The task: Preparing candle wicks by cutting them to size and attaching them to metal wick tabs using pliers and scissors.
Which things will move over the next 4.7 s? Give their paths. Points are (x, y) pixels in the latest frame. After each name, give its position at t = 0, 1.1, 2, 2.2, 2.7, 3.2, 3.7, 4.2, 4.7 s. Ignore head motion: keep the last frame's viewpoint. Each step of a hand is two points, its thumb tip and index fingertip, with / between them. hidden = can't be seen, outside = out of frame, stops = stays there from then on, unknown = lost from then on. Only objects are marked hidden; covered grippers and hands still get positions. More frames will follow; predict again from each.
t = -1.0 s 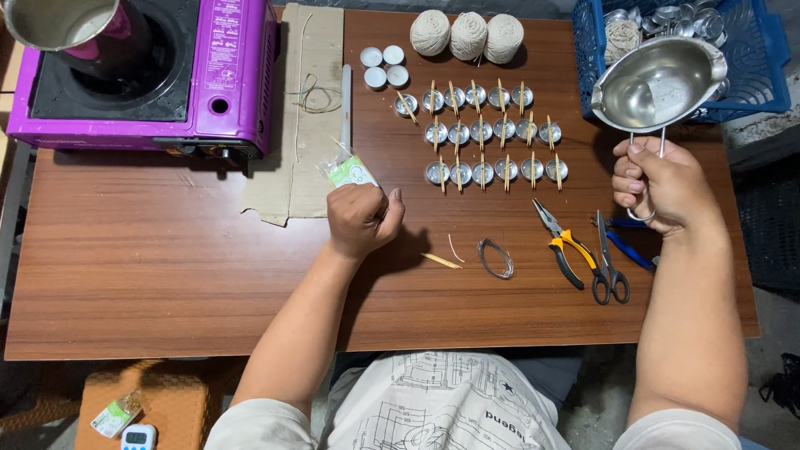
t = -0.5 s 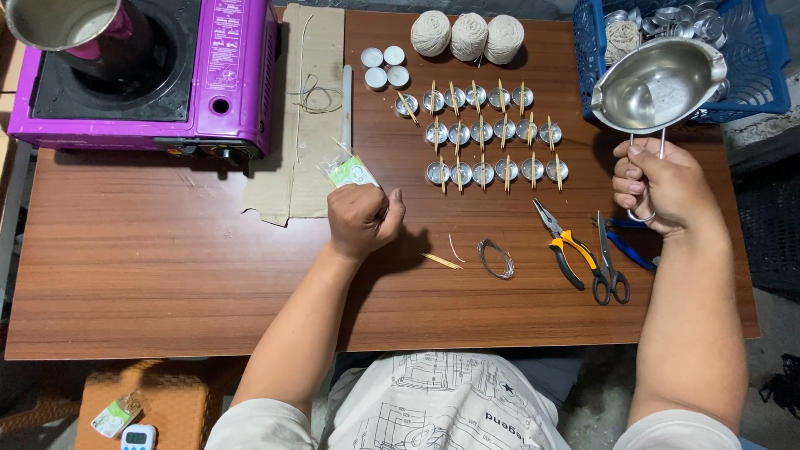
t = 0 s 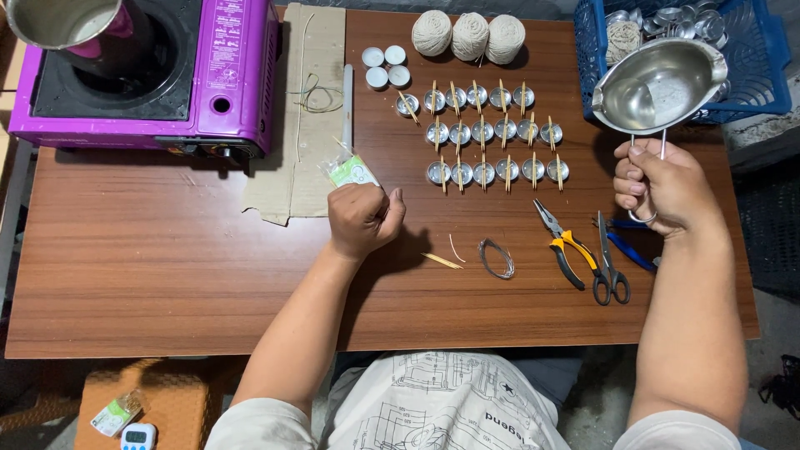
steel melting bowl with wire handle: (658, 85) (657, 86) (656, 92) (638, 95) (545, 116) (444, 110) outside outside outside
left hand: (395, 189)/(375, 218) (395, 189)/(375, 218) (396, 190)/(375, 219) (397, 191)/(376, 219) (487, 216)/(497, 224) (418, 197)/(428, 209) (45, 45)/(31, 59) (35, 30)/(58, 62) (73, 61)/(84, 88)
right hand: (629, 150)/(624, 154) (628, 149)/(622, 155) (647, 149)/(642, 145) (633, 146)/(630, 145) (509, 176)/(493, 178) (441, 257)/(420, 227) (452, 322)/(444, 306) (456, 310)/(448, 299) (452, 312)/(445, 300)

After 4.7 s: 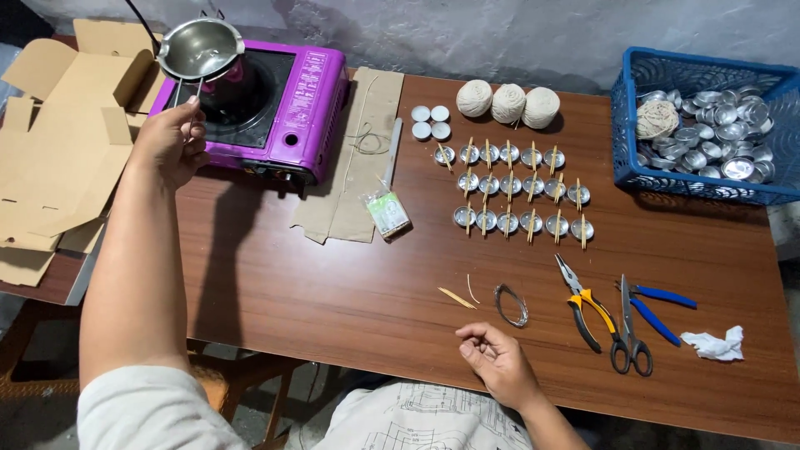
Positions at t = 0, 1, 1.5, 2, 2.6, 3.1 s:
steel melting bowl with wire handle: (201, 50) (199, 54) (202, 54) (203, 50) (210, 64) (210, 64)
left hand: (197, 99)/(199, 118) (200, 109)/(188, 126) (201, 107)/(190, 120) (194, 113)/(192, 124) (209, 212)/(229, 228) (444, 271)/(427, 281)
right hand: (463, 350)/(457, 337) (470, 348)/(463, 335) (471, 346)/(464, 335) (468, 346)/(462, 334) (467, 347)/(461, 335) (538, 331)/(536, 320)

